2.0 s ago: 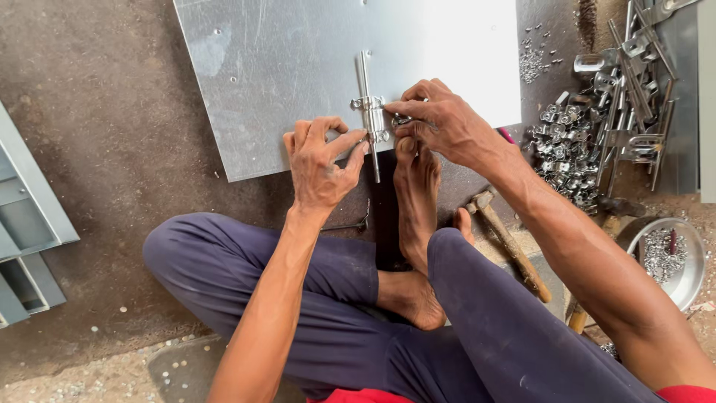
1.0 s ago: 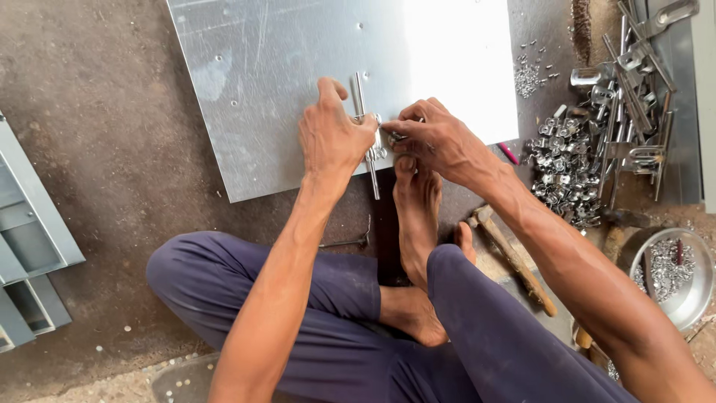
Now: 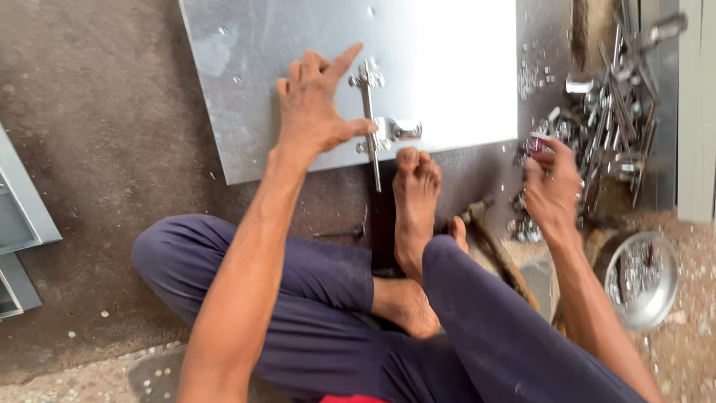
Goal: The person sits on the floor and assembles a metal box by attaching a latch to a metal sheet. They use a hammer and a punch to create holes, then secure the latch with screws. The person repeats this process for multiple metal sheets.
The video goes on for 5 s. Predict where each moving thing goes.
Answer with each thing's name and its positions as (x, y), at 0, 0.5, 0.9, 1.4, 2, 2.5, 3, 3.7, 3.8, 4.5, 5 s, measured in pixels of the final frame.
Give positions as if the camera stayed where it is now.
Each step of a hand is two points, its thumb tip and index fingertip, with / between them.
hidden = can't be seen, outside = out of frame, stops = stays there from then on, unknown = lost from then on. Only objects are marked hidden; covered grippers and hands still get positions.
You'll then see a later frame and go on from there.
pink marker pen: (537, 146) (402, 148) (397, 149) (376, 153) (390, 75) (373, 80) (392, 76) (394, 134) (373, 155) (421, 142) (420, 129)
left hand: (375, 138)/(356, 52) (375, 134)/(364, 56) (376, 134)/(365, 60) (377, 133)/(366, 57) (375, 134)/(366, 54) (363, 127)/(362, 48) (369, 127)/(354, 45) (358, 117)/(347, 99) (332, 98)/(341, 108) (398, 148)/(398, 127) (398, 143)/(400, 127)
right hand: (526, 161)/(535, 142) (399, 149)/(397, 137) (397, 154)/(394, 142) (375, 159)/(369, 147) (391, 76)/(388, 70) (374, 84)/(369, 73) (391, 82)/(388, 69) (387, 158)/(388, 153) (383, 165)/(380, 153) (420, 148)/(422, 134) (420, 133)/(421, 122)

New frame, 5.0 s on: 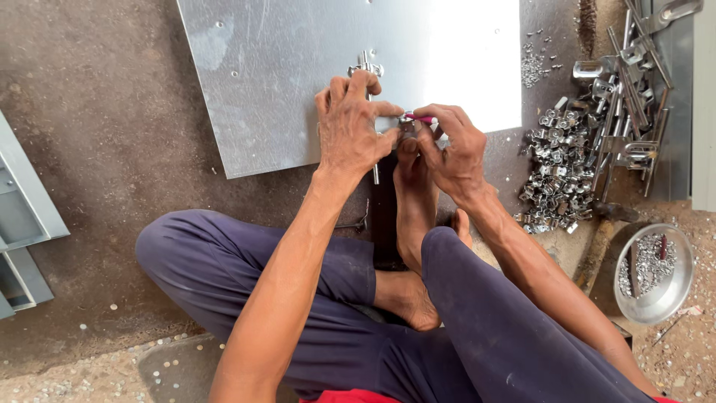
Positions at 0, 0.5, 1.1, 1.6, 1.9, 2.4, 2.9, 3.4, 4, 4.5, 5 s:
galvanized sheet metal panel: (356, 56) (356, 56) (356, 56) (384, 55) (392, 68) (383, 61) (388, 82) stops
sliding latch bolt with hasp: (371, 121) (371, 118) (376, 161) (385, 240) (385, 240) (385, 240) (385, 240) hidden hidden hidden hidden
pink marker pen: (421, 119) (472, 163) (466, 174) stops
wooden-handled ball-peen hammer: (478, 233) (478, 233) (478, 233) (478, 233) (478, 233) (478, 233) (515, 249) (506, 242) (548, 261) (530, 230) (566, 237)
round-headed steel punch: (351, 226) hidden hidden hidden hidden hidden (344, 188) (388, 147) (389, 145) (366, 119) (408, 140)
small steel latch keeper: (406, 120) (493, 158) stops
left hand: (399, 134)/(400, 117) (380, 113)/(354, 59) (348, 196)/(371, 180) (280, 128)/(288, 137) (303, 153)/(313, 151) (317, 174)/(318, 157) (352, 198)/(351, 188) (389, 149)/(390, 137) (389, 143)/(391, 134) (383, 126)/(385, 117) (406, 141)/(406, 129)
right hand: (421, 122)/(421, 111) (470, 181)/(478, 164) (488, 161)/(486, 165) (553, 82)/(549, 116) (535, 104)/(531, 126) (518, 120)/(515, 137) (506, 266)/(524, 256) (502, 262)/(501, 238) (520, 265)/(511, 250) (502, 241)/(500, 222) (524, 261)/(521, 244)

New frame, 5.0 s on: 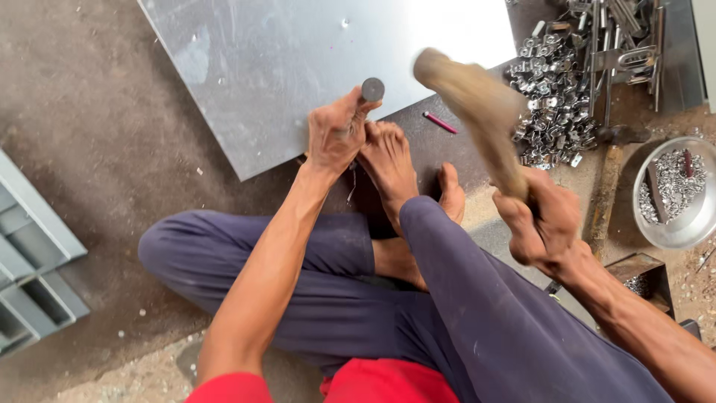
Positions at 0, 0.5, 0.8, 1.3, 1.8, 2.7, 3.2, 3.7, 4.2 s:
wooden-handled ball-peen hammer: (492, 140) (447, 123) (477, 148) (454, 146) (471, 145) (560, 83) (458, 109) (572, 161) (506, 50)
round-headed steel punch: (369, 96) (361, 88) (352, 109) (351, 114) (376, 105) (388, 61) (385, 57) (396, 83) (259, 76)
left hand: (372, 100)/(369, 88) (357, 84)/(364, 73) (350, 109)/(346, 102) (351, 111)/(352, 101) (370, 103)/(370, 93) (392, 71)/(389, 58) (387, 61)/(386, 55) (394, 92)/(390, 83) (300, 85)/(308, 50)
right hand: (505, 193)/(502, 177) (479, 182)/(481, 169) (488, 202)/(486, 185) (478, 192)/(478, 169) (484, 196)/(487, 178) (541, 167)/(528, 165) (482, 175)/(483, 166) (498, 182)/(495, 189) (495, 104)/(499, 122)

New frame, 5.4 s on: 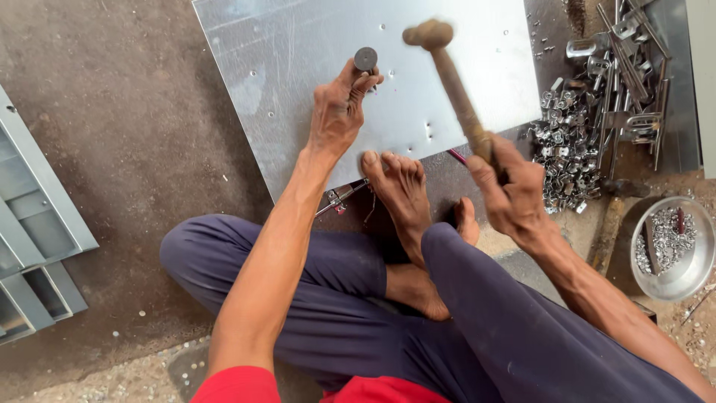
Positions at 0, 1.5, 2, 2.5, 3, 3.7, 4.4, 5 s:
sliding latch bolt with hasp: (339, 199) (339, 199) (339, 199) (339, 199) (351, 195) (323, 188) (343, 171) (343, 171)
wooden-handled ball-peen hammer: (461, 101) (477, 91) (515, 208) (507, 201) stops
round-headed steel punch: (366, 67) (392, 60) (361, 194) (378, 242) stops
small steel guide bracket: (367, 180) (367, 180) (367, 180) (367, 180) (363, 180) (348, 167) (373, 152) (386, 162)
left hand: (372, 74)/(370, 63) (395, 77)/(394, 67) (357, 202)/(354, 192) (329, 171)/(309, 159) (339, 222)/(342, 196) (297, 208)/(297, 173) (374, 170)/(375, 155) (381, 182)/(379, 166)
right hand: (473, 157)/(475, 159) (476, 170)/(481, 147) (531, 245)/(537, 226) (479, 132)/(479, 112) (519, 92)/(522, 85) (510, 80)/(511, 79) (393, 176)/(392, 162) (409, 163)/(401, 152)

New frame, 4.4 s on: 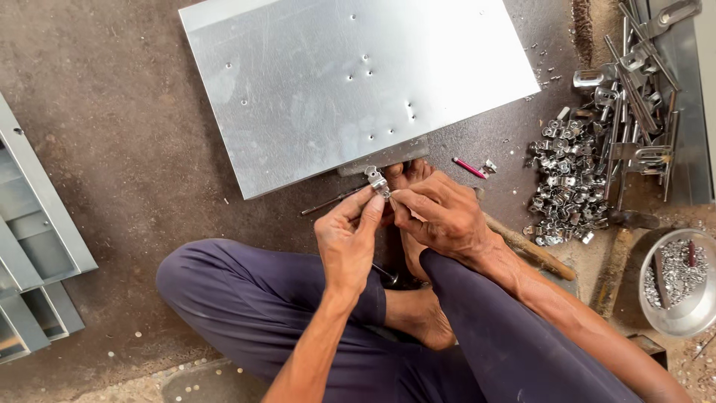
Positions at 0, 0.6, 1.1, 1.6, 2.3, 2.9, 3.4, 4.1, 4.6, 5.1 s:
galvanized sheet metal panel: (358, 69) (358, 69) (358, 69) (358, 69) (358, 69) (350, 49) (350, 79) (303, 48) (306, 84) (290, 82)
wooden-handled ball-peen hammer: (524, 244) (524, 244) (524, 244) (524, 244) (524, 244) (524, 244) (524, 244) (524, 244) (524, 244) (494, 238)
small steel guide bracket: (377, 181) (390, 191) (401, 194) (379, 131) (380, 129) (396, 125) hidden hidden hidden hidden
rectangular steel anvil block: (384, 157) (384, 157) (384, 157) (384, 157) (384, 157) (384, 157) (373, 138) (360, 113) hidden hidden
left hand: (378, 199)/(379, 183) (385, 212)/(383, 195) (392, 208)/(396, 192) (368, 130)/(363, 126) (368, 132)/(368, 123) (282, 173)/(282, 161) (390, 134)/(398, 123) (313, 80)/(319, 80) (362, 155)/(358, 152) (355, 151)/(348, 139)
right hand: (397, 206)/(397, 194) (414, 194)/(406, 183) (413, 193)/(408, 184) (392, 127)/(393, 118) (396, 122)/(383, 103) (382, 134)/(386, 115) (398, 104)/(392, 121) (349, 140)/(371, 91) (443, 109)/(445, 111) (497, 238)/(518, 200)

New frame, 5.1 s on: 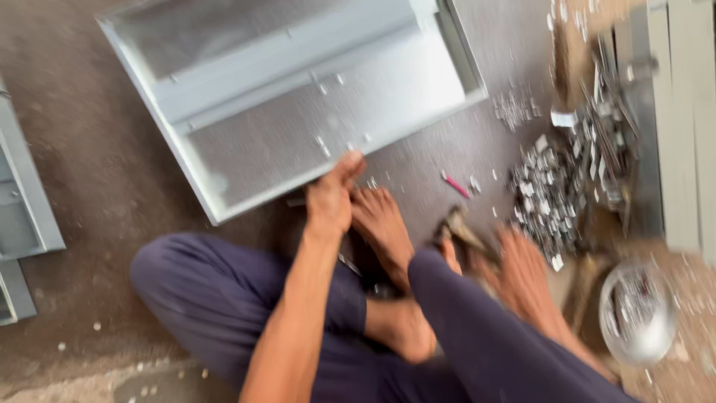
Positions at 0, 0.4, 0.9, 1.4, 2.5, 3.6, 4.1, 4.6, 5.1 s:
galvanized sheet metal panel: (300, 81) (298, 94) (301, 84) (299, 73) (356, 36) (379, 49) (414, 3) stops
wooden-handled ball-peen hammer: (479, 244) (444, 180) (418, 148) (443, 141) (431, 142) (438, 156) (453, 217) (468, 221) (468, 221)
small steel latch keeper: (474, 185) (474, 185) (474, 185) (474, 185) (474, 185) (474, 185) (474, 185) (482, 183) (489, 181)
left hand: (350, 157)/(344, 145) (351, 149)/(342, 141) (349, 152)/(336, 140) (347, 149)/(328, 134) (364, 142)/(345, 126) (357, 140)/(332, 123) (431, 151)/(441, 143) (329, 98)/(335, 86) (476, 185)/(486, 179)
right hand: (475, 254)/(496, 220) (464, 237)/(460, 217) (434, 195)/(439, 193) (450, 195)/(451, 202) (451, 201)/(450, 208) (448, 196)/(453, 197) (475, 227)/(482, 217) (500, 136)/(502, 120) (520, 140)/(523, 136)

